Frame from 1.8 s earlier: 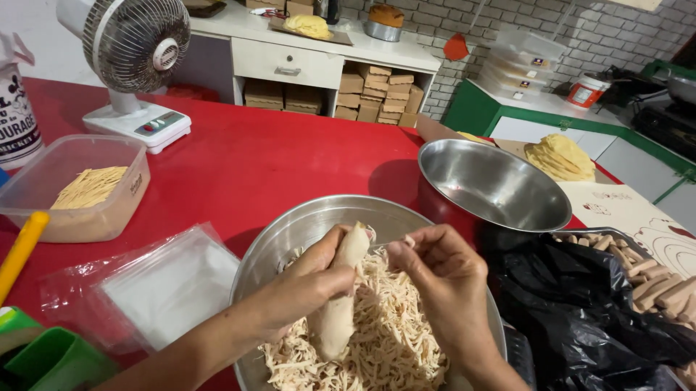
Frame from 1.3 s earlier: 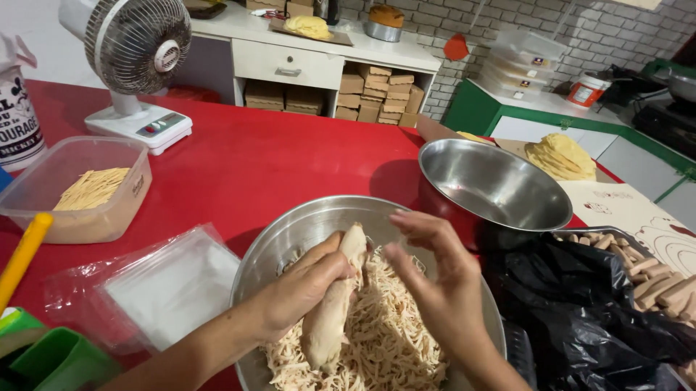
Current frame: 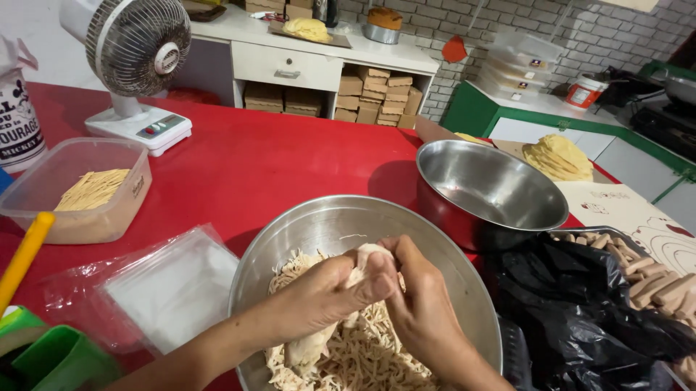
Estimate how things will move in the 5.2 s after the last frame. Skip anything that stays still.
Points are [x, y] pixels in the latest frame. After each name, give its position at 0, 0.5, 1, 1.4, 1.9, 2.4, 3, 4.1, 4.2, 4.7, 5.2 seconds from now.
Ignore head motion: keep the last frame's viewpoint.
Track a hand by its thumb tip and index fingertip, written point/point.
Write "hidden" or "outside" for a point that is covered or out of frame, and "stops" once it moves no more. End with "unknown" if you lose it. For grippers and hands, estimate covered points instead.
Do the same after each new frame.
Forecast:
cooked chicken breast piece: [328, 310] [376, 281] [350, 282] [310, 294] [308, 300] [314, 296] [307, 297] [307, 294] [310, 294] [307, 301] [300, 283]
left hand: [387, 279]/[376, 289] [394, 290]/[356, 291] [387, 296]/[370, 286] [367, 250]/[360, 245] [370, 264]/[364, 265] [361, 247]/[350, 241] [363, 256]/[353, 241] [363, 243]/[363, 247] [364, 246]/[361, 249] [361, 269]/[350, 238] [340, 245]/[331, 225]
right hand: [377, 260]/[374, 265] [414, 244]/[388, 247] [431, 223]/[413, 235] [371, 251]/[372, 249] [364, 273]/[373, 281] [368, 266]/[375, 274] [375, 255]/[378, 260] [360, 265]/[364, 264] [352, 274]/[356, 271] [369, 269]/[371, 265] [385, 246]/[388, 237]

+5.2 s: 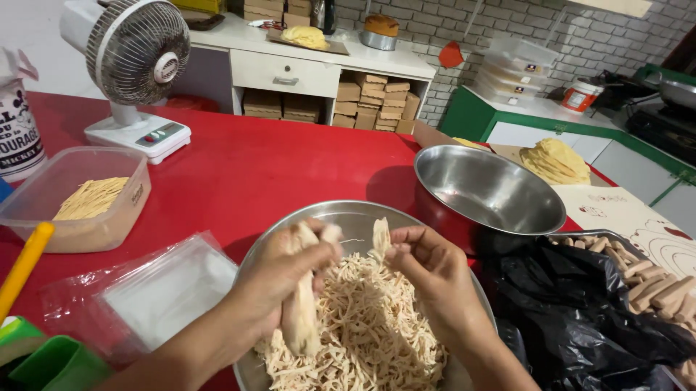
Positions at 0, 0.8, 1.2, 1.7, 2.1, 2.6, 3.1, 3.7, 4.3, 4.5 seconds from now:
cooked chicken breast piece: [301, 291] [309, 309] [307, 306] [307, 309] [307, 309] [306, 309] [304, 308] [306, 304] [306, 306] [305, 311]
left hand: [341, 253]/[331, 232] [367, 277]/[350, 274] [362, 274]/[345, 259] [368, 282]/[352, 271] [363, 289]/[353, 284] [356, 275]/[345, 263] [362, 280]/[347, 267] [359, 269]/[347, 267] [363, 271]/[346, 267] [362, 279]/[356, 286]
right hand: [385, 253]/[388, 243] [365, 275]/[371, 279] [378, 264]/[390, 251] [401, 246]/[402, 231] [363, 276]/[370, 285] [376, 269]/[376, 275] [366, 274]/[381, 254] [384, 258]/[376, 251] [391, 252]/[384, 253] [367, 270]/[374, 269]

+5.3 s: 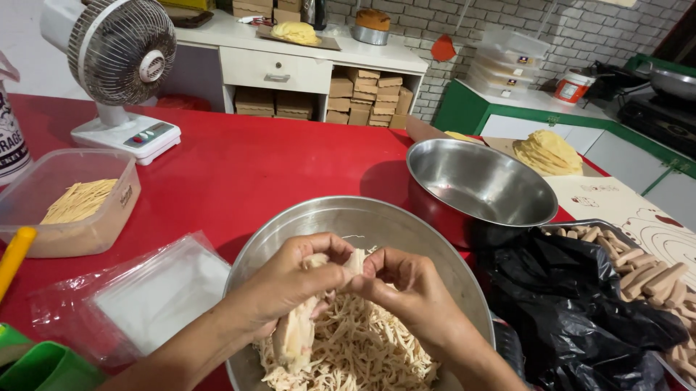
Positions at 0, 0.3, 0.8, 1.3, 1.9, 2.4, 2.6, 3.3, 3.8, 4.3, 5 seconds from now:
cooked chicken breast piece: [297, 314] [294, 309] [290, 310] [285, 305] [272, 317] [272, 300] [275, 297] [278, 310] [280, 312] [274, 306] [273, 299]
left hand: [359, 274]/[354, 266] [346, 270]/[344, 263] [355, 272]/[354, 261] [349, 267]/[344, 258] [347, 284]/[341, 276] [331, 241]/[325, 241] [326, 242]/[326, 237] [333, 261]/[335, 255] [348, 278]/[341, 272] [338, 260]/[337, 259] [339, 245]/[335, 251]
right hand: [349, 282]/[361, 287] [385, 249]/[385, 253] [359, 265]/[371, 258] [372, 249]/[368, 239] [344, 281]/[358, 283] [372, 252]/[381, 258] [399, 238]/[410, 237] [373, 254]/[366, 251] [353, 281]/[359, 288] [346, 260]/[349, 259] [361, 243]/[364, 240]

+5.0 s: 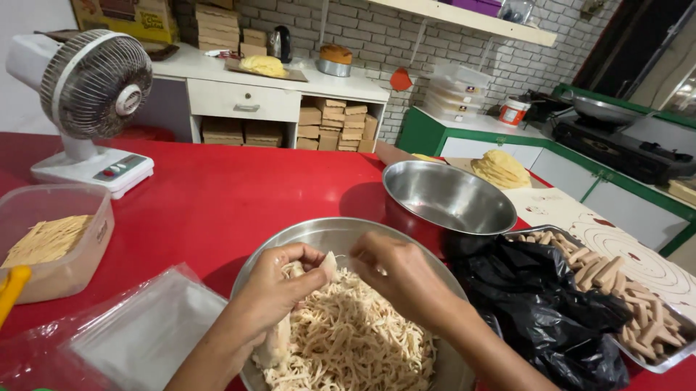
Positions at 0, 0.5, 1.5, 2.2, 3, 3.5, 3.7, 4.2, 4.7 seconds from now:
left hand: [337, 265]/[333, 272] [335, 273]/[331, 277] [345, 280]/[339, 274] [333, 270]/[325, 272] [333, 267]/[327, 268] [323, 266]/[317, 269] [328, 264]/[322, 267] [333, 269]/[329, 271] [320, 273]/[341, 271]
right hand: [355, 263]/[358, 260] [326, 276]/[336, 276] [352, 271]/[354, 261] [370, 247]/[361, 245] [370, 247]/[362, 254] [355, 259]/[361, 253] [353, 255]/[353, 249] [338, 272]/[336, 273] [362, 253]/[363, 255]

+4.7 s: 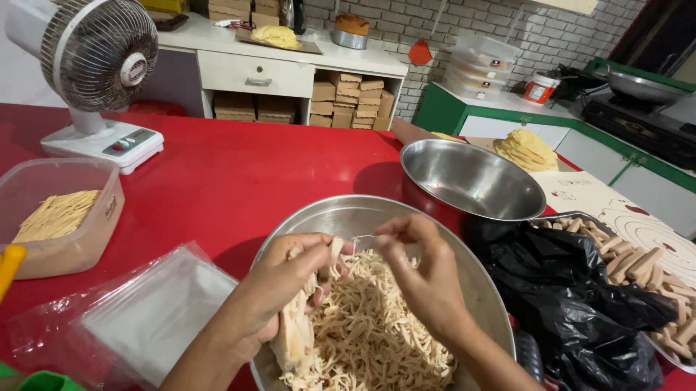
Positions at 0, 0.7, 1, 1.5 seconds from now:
left hand: [334, 259]/[357, 257] [332, 243]/[342, 245] [347, 251]/[341, 240] [352, 258]/[351, 257]
right hand: [381, 238]/[381, 239] [375, 233]/[378, 241] [357, 245]/[353, 246] [378, 237]/[377, 247]

